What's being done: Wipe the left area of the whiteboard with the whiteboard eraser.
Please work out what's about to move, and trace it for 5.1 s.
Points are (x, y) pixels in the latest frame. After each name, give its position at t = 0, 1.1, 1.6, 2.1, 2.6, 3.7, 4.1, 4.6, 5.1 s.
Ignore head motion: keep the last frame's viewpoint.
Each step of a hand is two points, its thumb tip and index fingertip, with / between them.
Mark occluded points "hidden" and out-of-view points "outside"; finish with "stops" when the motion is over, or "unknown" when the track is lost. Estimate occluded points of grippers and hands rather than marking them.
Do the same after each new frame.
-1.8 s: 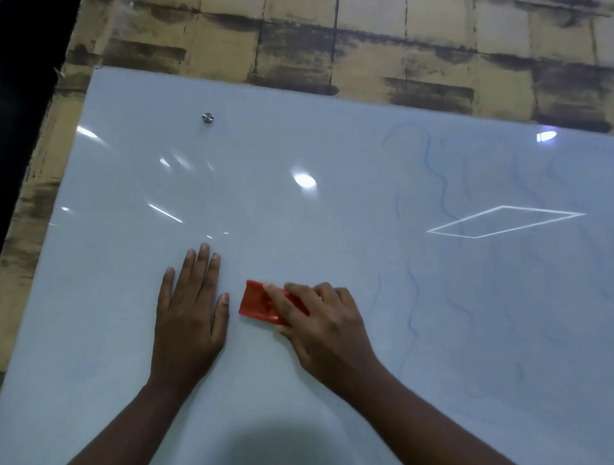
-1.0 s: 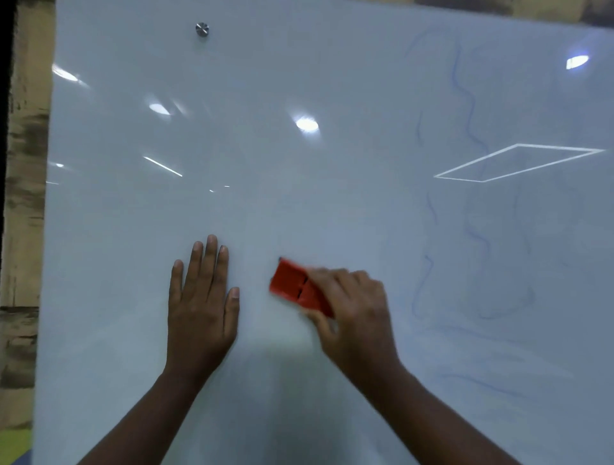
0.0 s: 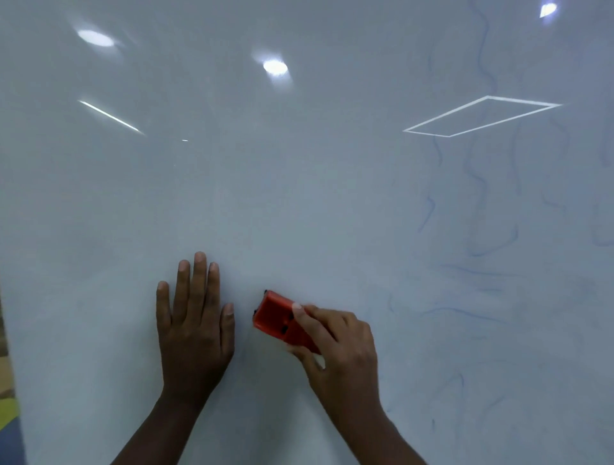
red whiteboard eraser: (289, 323) (362, 349) (305, 425) (386, 463) (359, 431) (378, 457) outside outside outside
left hand: (222, 302)/(203, 266) (229, 355)/(208, 324) (236, 373)/(213, 344) (243, 402)/(222, 373) (247, 415)/(227, 385) outside/(240, 448) outside/(253, 454) outside/(345, 449) outside/(362, 442)
right hand: (293, 344)/(301, 306) (353, 369)/(379, 345) (301, 450)/(323, 418) (381, 462)/outside (358, 442)/(372, 449) (368, 462)/(387, 457) outside outside outside

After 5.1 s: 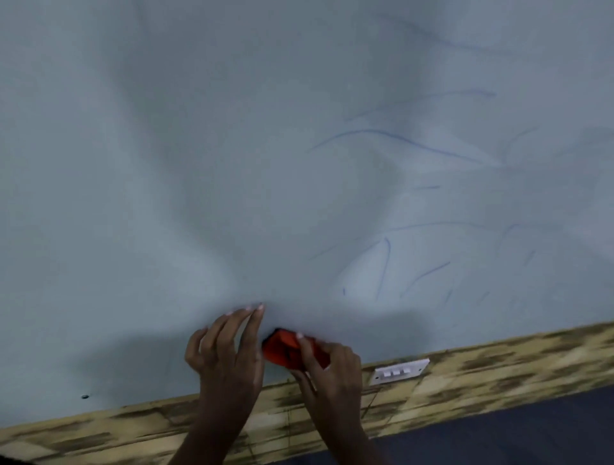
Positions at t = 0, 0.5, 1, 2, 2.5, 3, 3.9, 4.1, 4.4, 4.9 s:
red whiteboard eraser: (295, 351) (395, 339) (314, 360) (408, 273) (348, 289) (308, 285) (441, 203) (257, 234) (389, 179) (312, 171)
left hand: (247, 337)/(252, 309) (240, 337)/(235, 306) (234, 354)/(220, 313) (229, 250)/(194, 204) (231, 253)/(196, 213) (235, 256)/(199, 215) (235, 261)/(201, 221) (236, 262)/(200, 222) (226, 263)/(201, 220) (147, 122)/(64, 33)
right hand: (296, 361)/(308, 332) (381, 348)/(402, 333) (301, 361)/(326, 353) (386, 282)/(427, 252) (347, 303)/(379, 263) (292, 302)/(328, 252) (405, 207)/(441, 179) (242, 254)/(278, 177) (366, 197)/(426, 137) (273, 201)/(332, 114)

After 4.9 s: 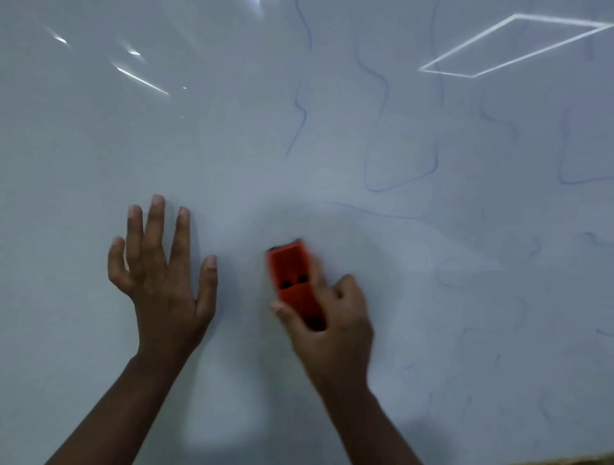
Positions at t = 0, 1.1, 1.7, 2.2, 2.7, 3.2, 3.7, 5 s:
red whiteboard eraser: (296, 285) (222, 254) (452, 175) (270, 167) (457, 100) (252, 64) outside outside
left hand: (200, 253)/(171, 212) (198, 258)/(168, 214) (180, 186)/(154, 137) (156, 86)/(117, 9) (156, 83)/(118, 10) (159, 88)/(115, 9) outside outside
right hand: (269, 304)/(310, 251) (199, 282)/(235, 216) (454, 164)/(514, 128) (263, 180)/(294, 106) (452, 78)/(511, 39) (243, 79)/outside outside outside

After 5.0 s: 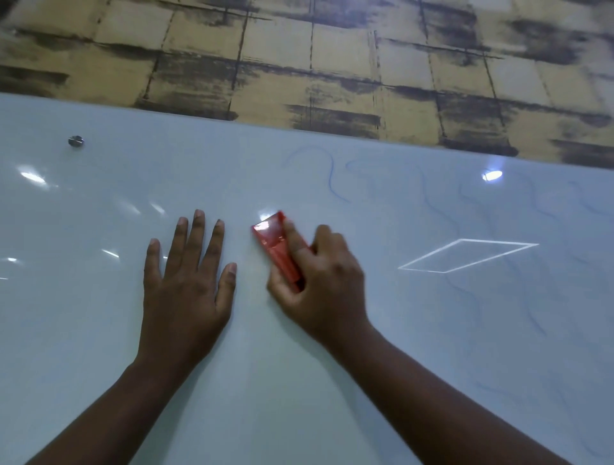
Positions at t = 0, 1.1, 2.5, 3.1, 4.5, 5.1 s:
red whiteboard eraser: (280, 251) (246, 184) (347, 192) (301, 244) (480, 178) (431, 199)
left hand: (223, 268)/(209, 222) (228, 213)/(204, 176) (220, 226)/(203, 189) (245, 227)/(238, 190) (368, 238)/(351, 198) (367, 240)/(348, 200)
right hand: (275, 267)/(289, 218) (241, 199)/(257, 152) (344, 200)/(359, 167) (310, 263)/(304, 227) (470, 182)/(492, 160) (424, 217)/(439, 175)

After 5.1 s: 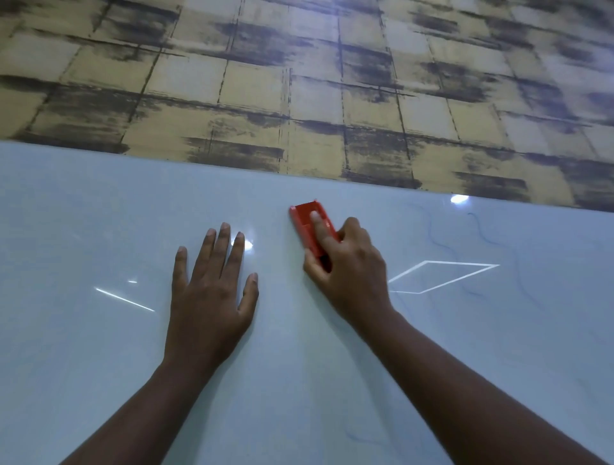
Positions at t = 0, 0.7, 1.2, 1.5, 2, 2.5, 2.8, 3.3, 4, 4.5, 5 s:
red whiteboard eraser: (317, 233) (318, 306) (412, 326) (431, 349) (330, 446) (425, 425) outside outside outside outside outside
left hand: (246, 277)/(231, 234) (246, 291)/(229, 248) (236, 338)/(222, 291) (232, 369)/(216, 320) (232, 439)/(216, 379) outside/(214, 425) outside/(212, 464) outside outside outside outside
right hand: (309, 251)/(324, 208) (311, 334)/(323, 288) (411, 343)/(424, 301) (419, 354)/(434, 324) outside/(336, 409) (409, 456)/(435, 414) outside outside/(441, 462) outside outside outside

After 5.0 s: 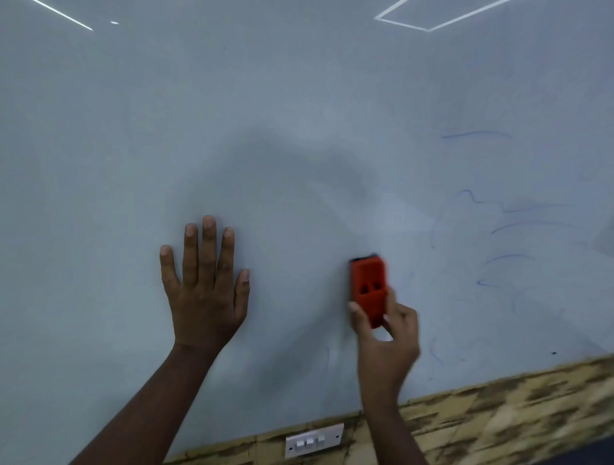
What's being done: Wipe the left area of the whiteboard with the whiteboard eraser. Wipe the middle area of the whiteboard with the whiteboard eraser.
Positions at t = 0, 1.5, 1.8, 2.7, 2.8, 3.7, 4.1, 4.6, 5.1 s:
red whiteboard eraser: (369, 290) (306, 376) (294, 429) (199, 448) (205, 445) (346, 360) (389, 391) (335, 412) (390, 357)
left hand: (238, 266)/(216, 227) (255, 311)/(235, 278) (262, 321)/(239, 289) (158, 403)/(158, 368) (155, 404)/(157, 370) (286, 357)/(276, 320) (308, 373)/(286, 327) (285, 394)/(286, 335) (281, 401)/(286, 339)
right hand: (355, 306)/(387, 289) (292, 381)/(311, 385) (291, 423)/(294, 426) (190, 447)/(195, 458) (195, 445)/(203, 456) (345, 360)/(349, 372) (390, 388)/(389, 390) (334, 408)/(333, 420) (389, 348)/(393, 350)

